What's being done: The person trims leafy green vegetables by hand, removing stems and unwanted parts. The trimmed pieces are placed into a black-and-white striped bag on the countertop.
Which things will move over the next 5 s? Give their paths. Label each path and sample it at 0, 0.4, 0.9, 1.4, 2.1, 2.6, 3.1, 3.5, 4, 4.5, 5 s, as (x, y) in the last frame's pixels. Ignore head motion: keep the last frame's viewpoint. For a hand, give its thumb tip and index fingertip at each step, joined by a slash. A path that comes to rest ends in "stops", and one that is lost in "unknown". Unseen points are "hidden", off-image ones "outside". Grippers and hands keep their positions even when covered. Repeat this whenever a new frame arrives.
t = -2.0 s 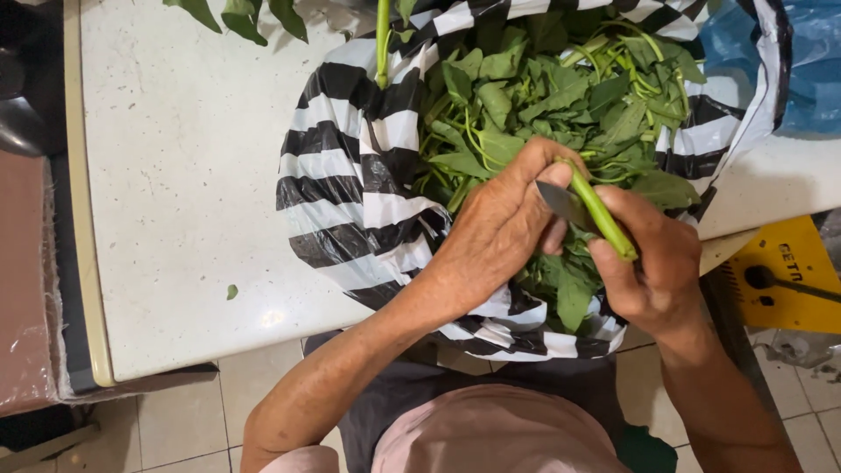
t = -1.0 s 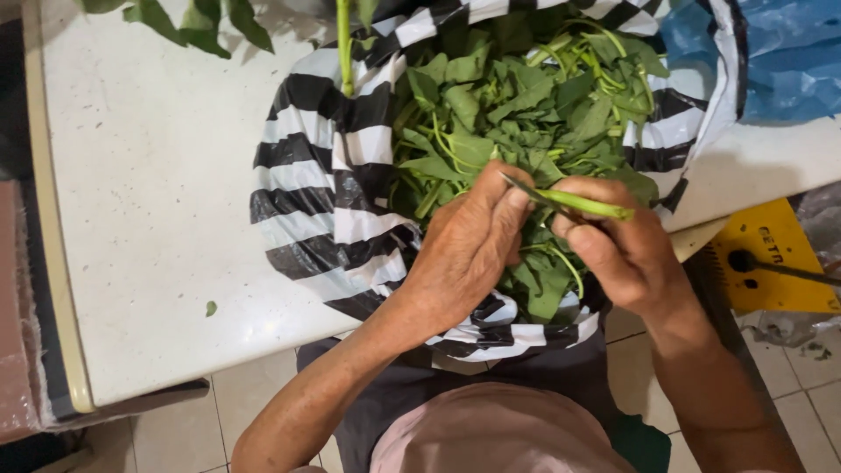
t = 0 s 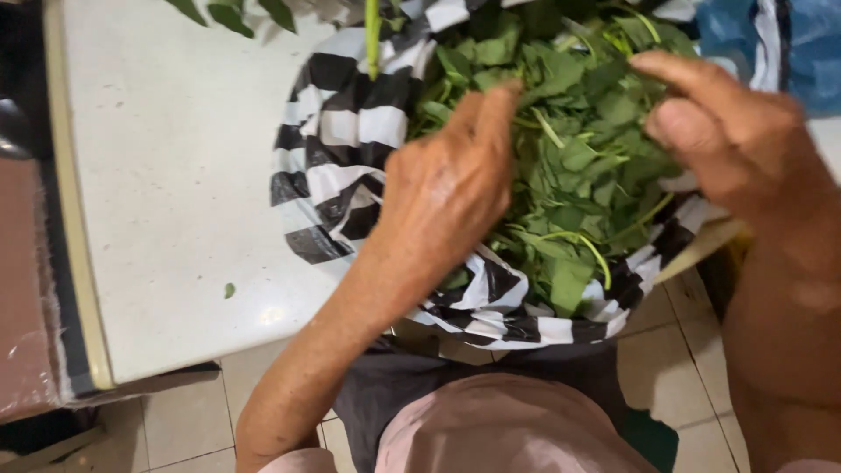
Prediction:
small kitchen knife: (652, 142) (686, 126) (667, 205) outside hidden hidden (561, 168) (630, 71) (688, 2) (800, 2) (694, 70)
black-and-white striped bag of cut greens: (499, 164) (499, 164) (499, 164) (547, 140) (589, 123) (583, 143) (554, 144) (548, 143) (552, 140) (561, 147) (575, 141)
left hand: (484, 129)/(496, 110) (498, 121)/(492, 118) (583, 260)/(585, 220) (587, 209)/(569, 190) (549, 172)/(540, 110) (541, 170)/(543, 89) (492, 279)/(507, 234) (465, 266)/(476, 252) (478, 279)/(474, 269) (502, 287)/(503, 248) (561, 108)/(556, 102)
right hand: (667, 115)/(648, 66) (706, 168)/(696, 123) (670, 235)/(660, 186) (825, 196)/(797, 200) (704, 167)/(697, 154) (717, 177)/(702, 155) (631, 183)/(594, 158) (689, 104)/(669, 79) (755, 24)/(729, 3) (800, 48)/(783, 26) (744, 102)/(737, 69)

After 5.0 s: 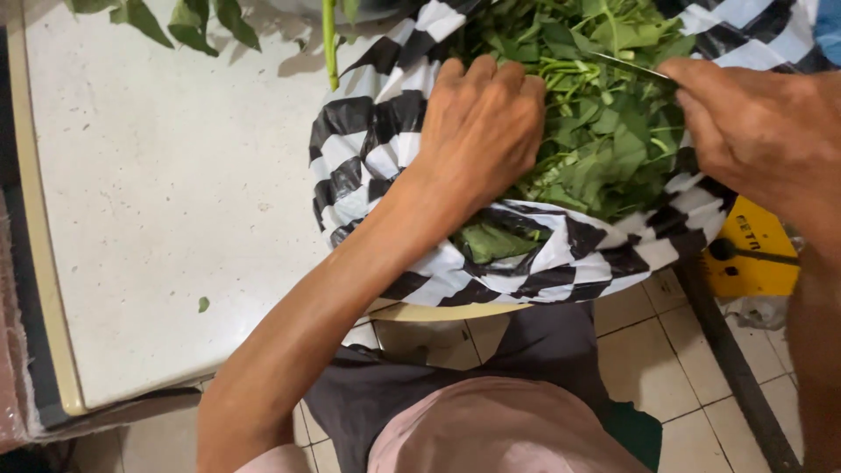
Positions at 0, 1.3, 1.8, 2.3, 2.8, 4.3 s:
small kitchen knife: (640, 70) (577, 156) (591, 153) (619, 150) (626, 142) (637, 174)
thick green stem piece: hidden (556, 78) (569, 78) (617, 93) (633, 100) (636, 158)
left hand: (525, 110)/(521, 104) (553, 76)/(567, 102) (564, 84)/(575, 109) (613, 96)/(614, 125) (629, 103)/(631, 132) (633, 121)/(613, 166)
right hand: (686, 96)/(677, 67) (611, 199)/(608, 148) (612, 187)/(614, 139) (637, 184)/(652, 132) (636, 182)/(653, 136) (647, 210)/(649, 153)

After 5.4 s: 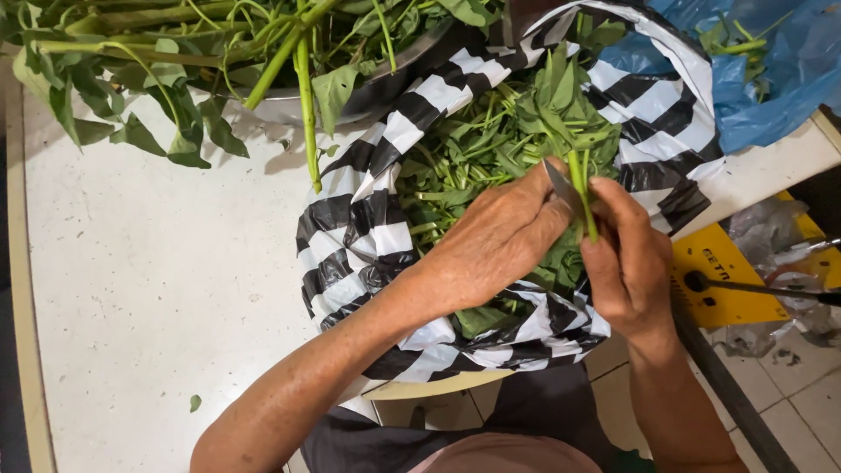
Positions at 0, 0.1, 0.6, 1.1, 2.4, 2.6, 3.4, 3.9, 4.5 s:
small kitchen knife: (568, 194) (565, 196) (566, 141) (566, 87) hidden hidden hidden (533, 220) (563, 182)
black-and-white striped bag of cut greens: (499, 204) (499, 204) (499, 204) (513, 207) (531, 203) (523, 204) (489, 208) (488, 212) (498, 221)
thick green stem piece: (582, 194) (580, 196) (575, 215) hidden hidden hidden hidden hidden hidden
left hand: (567, 198)/(561, 204) (560, 199)/(555, 203) (556, 228)/(558, 238) (467, 164)/(459, 160) (409, 138)/(414, 144) (409, 142)/(417, 144) (411, 354)/(423, 322) (423, 359)/(436, 343) (452, 217)/(458, 208)
right hand: (591, 234)/(603, 181) (590, 235)/(601, 181) (602, 187)/(590, 150) (610, 123)/(576, 97) (539, 198)/(523, 182) (504, 280)/(486, 246) (641, 153)/(626, 130) (592, 236)/(572, 213) (598, 198)/(583, 172)

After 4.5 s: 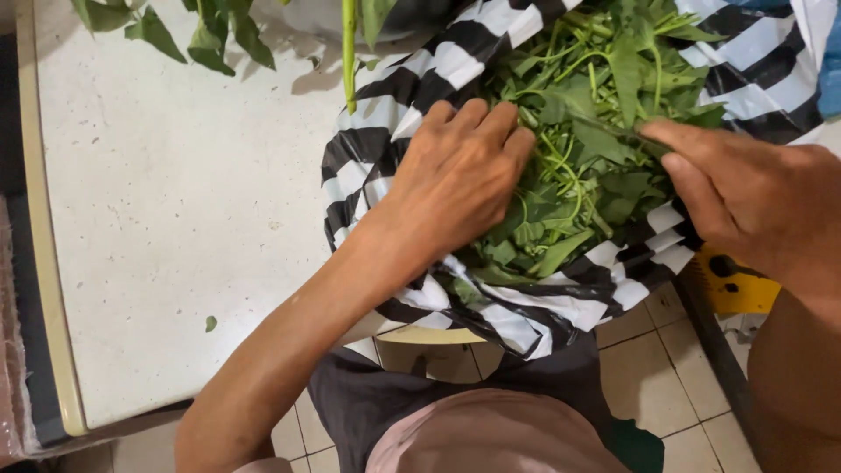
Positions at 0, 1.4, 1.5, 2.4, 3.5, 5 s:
small kitchen knife: (628, 134) (649, 194) (633, 179) (658, 156) (659, 155) (638, 141)
thick green stem piece: hidden (551, 172) (507, 196) hidden hidden hidden
left hand: (494, 161)/(503, 151) (534, 152)/(534, 156) (513, 161)/(499, 152) (506, 148)/(515, 132) (499, 123)/(485, 122) (466, 299)/(476, 288)
right hand: (666, 156)/(655, 124) (664, 229)/(663, 180) (654, 214)/(652, 169) (682, 176)/(664, 138) (686, 187)/(671, 149) (670, 162)/(648, 133)

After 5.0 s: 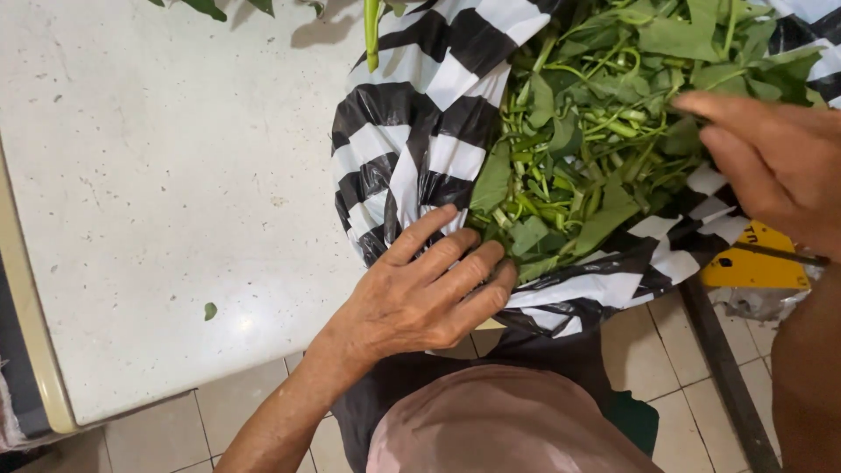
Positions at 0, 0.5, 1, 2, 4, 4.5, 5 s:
small kitchen knife: (677, 112) (658, 121) (639, 130) (594, 96) (587, 164) (694, 74) (663, 76)
black-and-white striped bag of cut greens: (578, 151) (573, 155) (578, 146) (552, 140) (548, 124) (557, 122) (572, 119)
left hand: (487, 281)/(500, 270) (488, 280)/(497, 275) (487, 262)/(500, 247) (459, 250)/(425, 208) outside unknown
right hand: (711, 136)/(689, 103) (660, 215)/(623, 177) (690, 160)/(668, 122) (646, 126)/(637, 91) (643, 204)/(629, 157) (742, 127)/(744, 87) (701, 106)/(702, 69)

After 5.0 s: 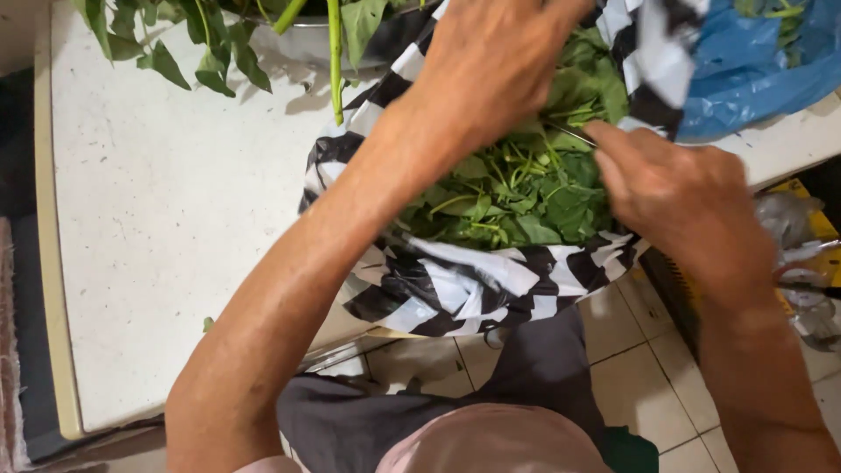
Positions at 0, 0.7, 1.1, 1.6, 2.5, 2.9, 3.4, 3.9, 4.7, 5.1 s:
small kitchen knife: (576, 135) (596, 55) (602, 78) (594, 85) (724, 131) (712, 54) (804, 134) (677, 88) (548, 42) (580, 52)
black-and-white striped bag of cut greens: (499, 171) (496, 170) (500, 170) (496, 174) (496, 169) (492, 177) (501, 173) (504, 164) (482, 170) (489, 169)
left hand: (524, 58)/(560, 22) (543, 161)/(546, 115) (440, 206)/(464, 174) (438, 193)/(445, 159) (466, 180)/(489, 126) (570, 168)/(594, 138) (552, 174)/(580, 132) (451, 194)/(463, 142) (453, 298)/(457, 244) (411, 123)/(404, 68)
right hand: (608, 155)/(603, 128) (612, 76)/(609, 52) (620, 96)/(618, 75) (607, 103)/(606, 83) (698, 125)/(716, 92) (695, 87)/(693, 96) (724, 51)/(727, 40) (630, 54)/(633, 21) (572, 67)/(566, 59) (586, 80)/(584, 52)

